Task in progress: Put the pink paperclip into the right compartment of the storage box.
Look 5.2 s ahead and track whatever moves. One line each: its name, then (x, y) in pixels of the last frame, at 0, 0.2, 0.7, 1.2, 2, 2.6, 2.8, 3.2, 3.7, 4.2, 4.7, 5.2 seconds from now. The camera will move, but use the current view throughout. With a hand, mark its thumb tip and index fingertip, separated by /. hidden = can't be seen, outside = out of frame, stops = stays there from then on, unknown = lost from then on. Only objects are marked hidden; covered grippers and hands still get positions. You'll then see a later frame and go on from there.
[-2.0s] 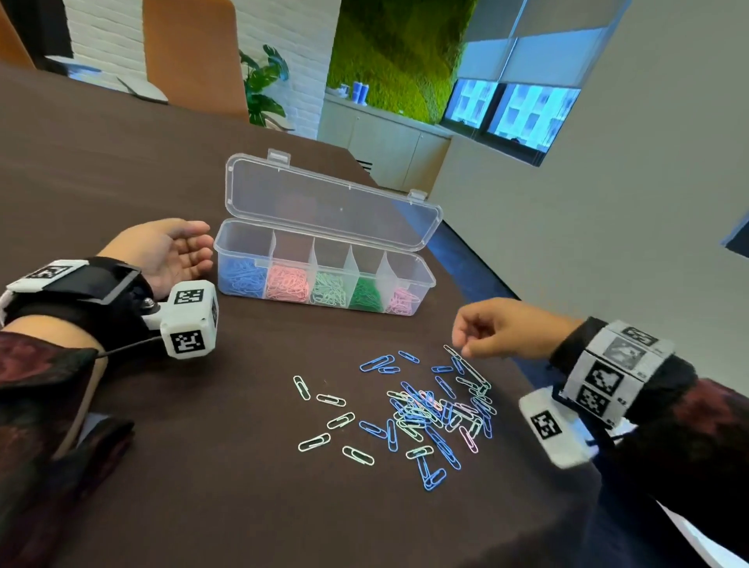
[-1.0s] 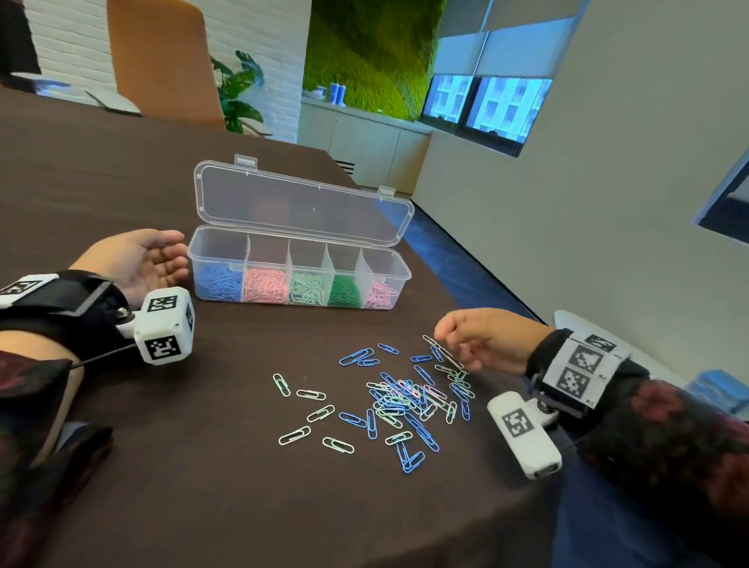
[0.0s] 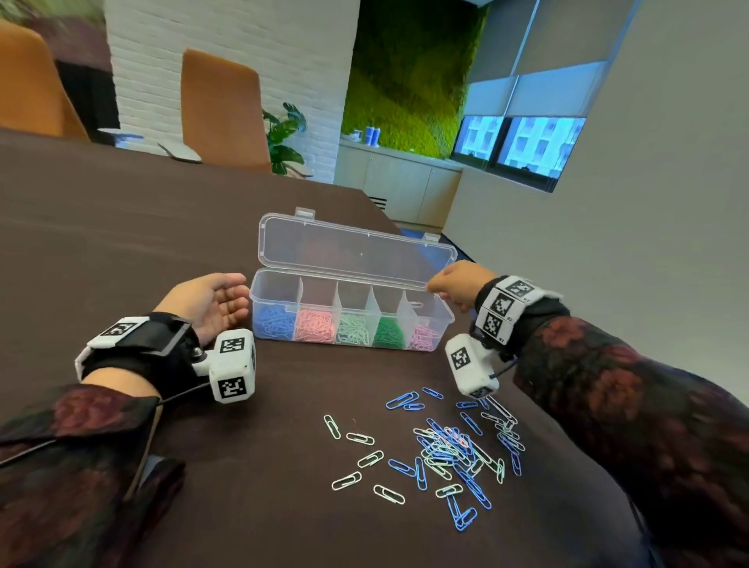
light pink paperclip: (455, 438) (455, 438) hidden hidden hidden hidden (440, 430) (440, 416) (447, 401) (441, 381) (400, 440) (399, 438)
right hand: (426, 286)/(435, 291) (421, 274)/(423, 275) (452, 442)/(453, 434) (456, 410)/(460, 411) (439, 439)/(442, 429) (441, 430)/(448, 423) (441, 430)/(451, 428) (442, 411)/(450, 414) (449, 394)/(434, 391) (448, 379)/(440, 371) (446, 368)/(439, 381) (396, 438)/(404, 429)

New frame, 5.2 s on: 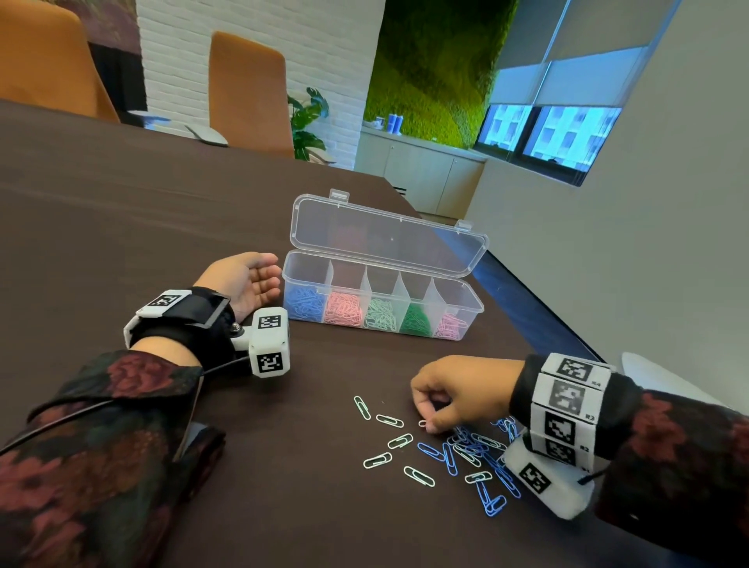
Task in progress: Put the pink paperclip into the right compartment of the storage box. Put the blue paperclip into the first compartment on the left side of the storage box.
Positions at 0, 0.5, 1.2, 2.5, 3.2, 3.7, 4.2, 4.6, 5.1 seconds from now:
light pink paperclip: (425, 423) (376, 250) hidden hidden hidden hidden hidden hidden hidden
bunch of blue paperclips: hidden hidden hidden (440, 410) (429, 413) (447, 372) (456, 368) (462, 365) (469, 362)
bunch of blue paperclips: hidden hidden (420, 395) (420, 395) (422, 396) (493, 360) hidden hidden hidden
left hand: (270, 258)/(277, 259) (270, 259)/(276, 261) (313, 237)/(317, 238) (437, 399)/(427, 396) (430, 390)/(419, 393) (459, 363)/(465, 368) (469, 386)/(471, 374) (492, 393)/(480, 387) (478, 371)/(497, 369)
right hand: (423, 422)/(433, 414) (377, 249)/(363, 242) (448, 328)/(436, 320) (460, 378)/(455, 365) (459, 380)/(451, 379) (509, 334)/(513, 343) (516, 376)/(517, 366) (509, 376)/(519, 378) (493, 388)/(507, 386)

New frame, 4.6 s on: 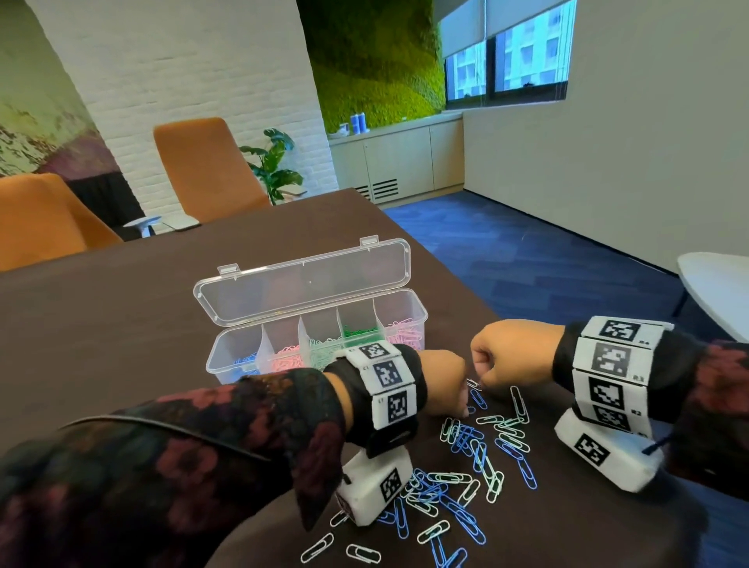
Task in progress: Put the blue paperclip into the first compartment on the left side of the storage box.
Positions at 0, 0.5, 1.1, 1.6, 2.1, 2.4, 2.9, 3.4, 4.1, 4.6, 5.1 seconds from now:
bunch of blue paperclips: (401, 403) (414, 392) (418, 401) (421, 408) (449, 437) (464, 453) (416, 396) (379, 420) (331, 302) (212, 338) hidden
bunch of blue paperclips: hidden hidden (470, 385) (518, 372) hidden hidden hidden (444, 356) (431, 305) (337, 316) hidden
left hand: (466, 407)/(456, 402) (428, 397)/(445, 391) (470, 443)/(458, 438) (429, 400)/(453, 392) (451, 433)/(459, 417) (461, 452)/(461, 442) (425, 415)/(418, 400) (399, 390)/(396, 402) (328, 268)/(342, 284) (204, 292)/(228, 319) (185, 286)/(217, 324)
right hand: (476, 382)/(485, 383) (465, 401)/(482, 392) (471, 393)/(483, 385) (491, 383)/(489, 380) (484, 451)/(491, 438) (508, 452)/(523, 444) (489, 443)/(497, 440) (453, 380)/(462, 369) (399, 302)/(406, 307) (300, 318)/(305, 325) (238, 329)/(236, 334)

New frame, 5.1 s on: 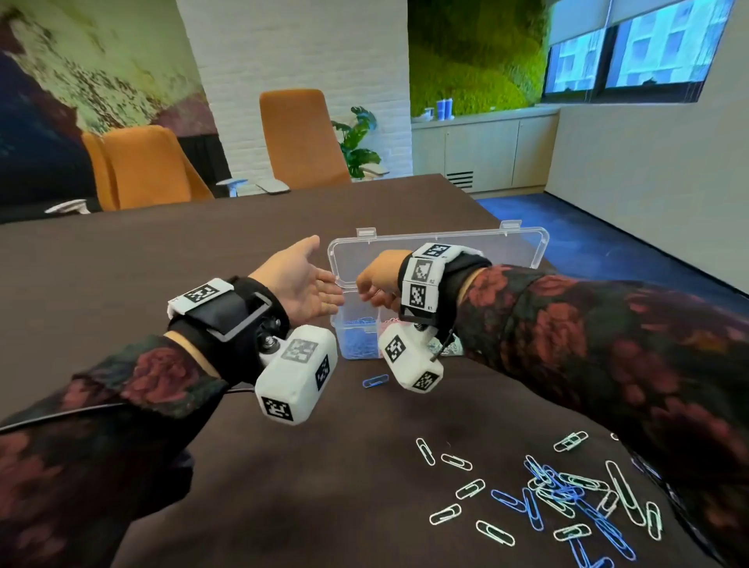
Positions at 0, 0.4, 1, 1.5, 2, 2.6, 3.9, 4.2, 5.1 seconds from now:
small bunch of blue paperclips: hidden hidden hidden (534, 466) (529, 434) (522, 388) hidden hidden (496, 456)
small bunch of blue paperclips: hidden hidden hidden hidden hidden (653, 439) hidden hidden (592, 566)
left hand: (324, 242)/(337, 283) (351, 310)/(349, 320) (402, 391)/(401, 387) (528, 461)/(541, 449) (552, 484)/(554, 482) (546, 403)/(516, 387) (526, 447)/(545, 422) (488, 440)/(526, 434) (489, 466)/(513, 468)
right hand: (363, 291)/(365, 296) (348, 265)/(351, 279) (612, 446)/(606, 438) (578, 525)/(600, 506) (599, 502)/(617, 511) (642, 442)/(624, 419) (598, 447)/(586, 432) (569, 462)/(563, 463) (599, 564)/(573, 548)

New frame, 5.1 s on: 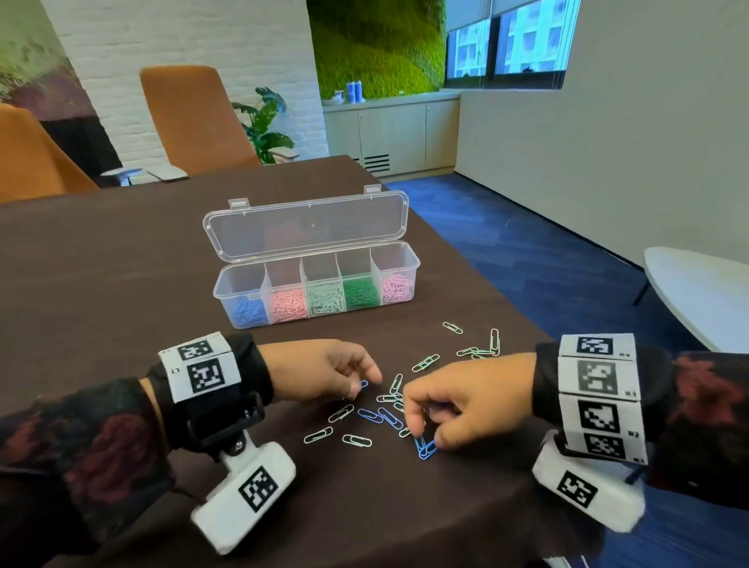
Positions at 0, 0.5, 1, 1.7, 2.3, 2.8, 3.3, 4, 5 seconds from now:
small bunch of blue paperclips: (362, 384) (368, 415) (371, 417) (394, 415) (388, 405) (394, 361) (363, 369) (371, 426) (293, 299)
small bunch of blue paperclips: (425, 446) (422, 442) (432, 338) (478, 375) (481, 355) (490, 320) (485, 395) hidden (396, 299)
left hand: (357, 393)/(375, 390) (363, 407)/(364, 403) (366, 413)/(368, 398) (392, 415)/(394, 399) (384, 407)/(372, 402) (383, 367)/(396, 363) (380, 374)/(398, 370) (374, 424)/(381, 414) (298, 292)/(299, 293)
right hand: (430, 444)/(412, 437) (422, 443)/(421, 436) (427, 348)/(429, 345) (479, 398)/(464, 393) (464, 380)/(473, 373) (470, 340)/(471, 340) (481, 398)/(499, 391) (464, 369)/(479, 372) (387, 280)/(383, 283)

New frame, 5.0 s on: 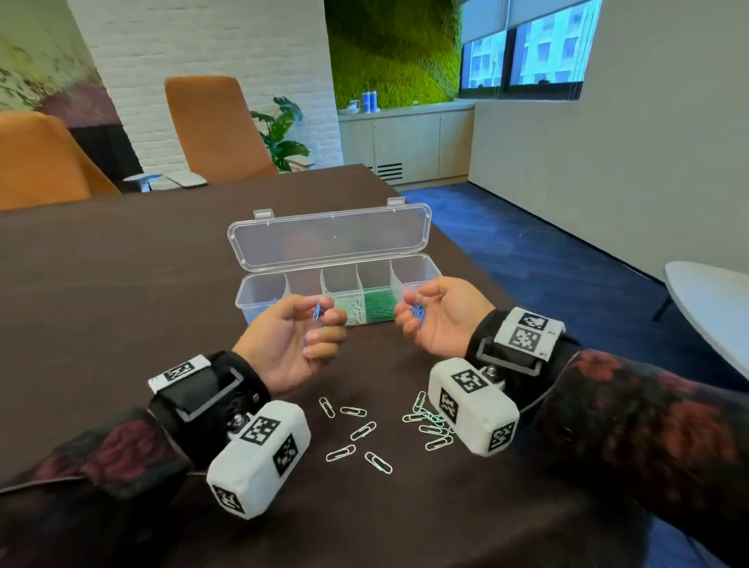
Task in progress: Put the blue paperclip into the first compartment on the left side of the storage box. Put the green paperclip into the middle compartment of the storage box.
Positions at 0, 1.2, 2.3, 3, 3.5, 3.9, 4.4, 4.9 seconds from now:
bunch of pale green paperclips: (431, 422) (431, 422) (431, 422) (431, 422) (444, 419) (422, 417) (429, 394) (473, 365)
bunch of pale green paperclips: hidden hidden (411, 425) (411, 425) (416, 430) (402, 443) (413, 441) (441, 466)
left hand: (322, 305)/(322, 305) (218, 258)/(227, 269) (387, 401)/(396, 379) (383, 419)/(395, 408) (417, 454)/(427, 411) (392, 449)/(398, 421) (400, 446)/(407, 404) (421, 459)/(439, 441)
right hand: (410, 294)/(406, 296) (269, 242)/(244, 243) (436, 333)/(431, 339) (461, 353)/(454, 344) (446, 447)/(446, 395) (417, 424)/(418, 408) (429, 394)/(435, 395) (460, 369)/(469, 368)

